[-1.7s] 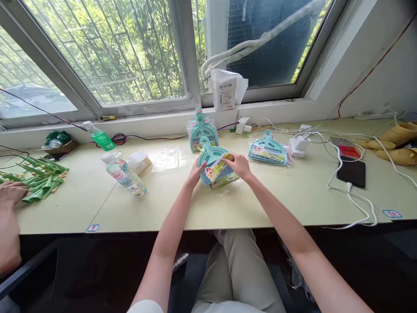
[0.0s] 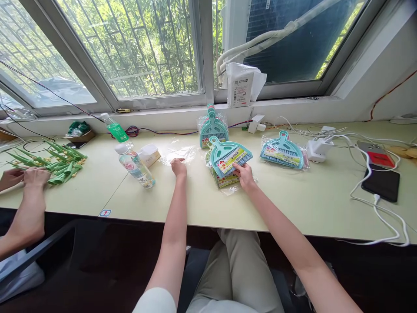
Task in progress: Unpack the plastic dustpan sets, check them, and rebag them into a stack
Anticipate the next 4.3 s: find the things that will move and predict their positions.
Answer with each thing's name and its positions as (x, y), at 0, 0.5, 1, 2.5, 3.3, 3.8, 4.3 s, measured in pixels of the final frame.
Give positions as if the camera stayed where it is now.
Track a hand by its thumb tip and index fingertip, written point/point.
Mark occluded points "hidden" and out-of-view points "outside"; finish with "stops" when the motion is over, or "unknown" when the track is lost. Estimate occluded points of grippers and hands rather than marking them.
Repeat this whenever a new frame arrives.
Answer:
teal dustpan and brush set: (229, 156) (238, 148) (238, 157) (224, 159) (237, 149) (245, 148) (230, 149)
clear plastic bag: (179, 155) (193, 134) (195, 142) hidden hidden hidden hidden
left hand: (181, 163)/(186, 160) (194, 156)/(202, 148) (200, 158)/(206, 149) (221, 162)/(221, 149) (232, 163)/(231, 158) (235, 164)/(238, 163) (225, 161)/(222, 157)
right hand: (232, 163)/(236, 162) (244, 156)/(245, 153) (245, 160)/(247, 157) (229, 164)/(231, 160) (241, 159)/(243, 158) (246, 157)/(250, 155) (234, 161)/(236, 159)

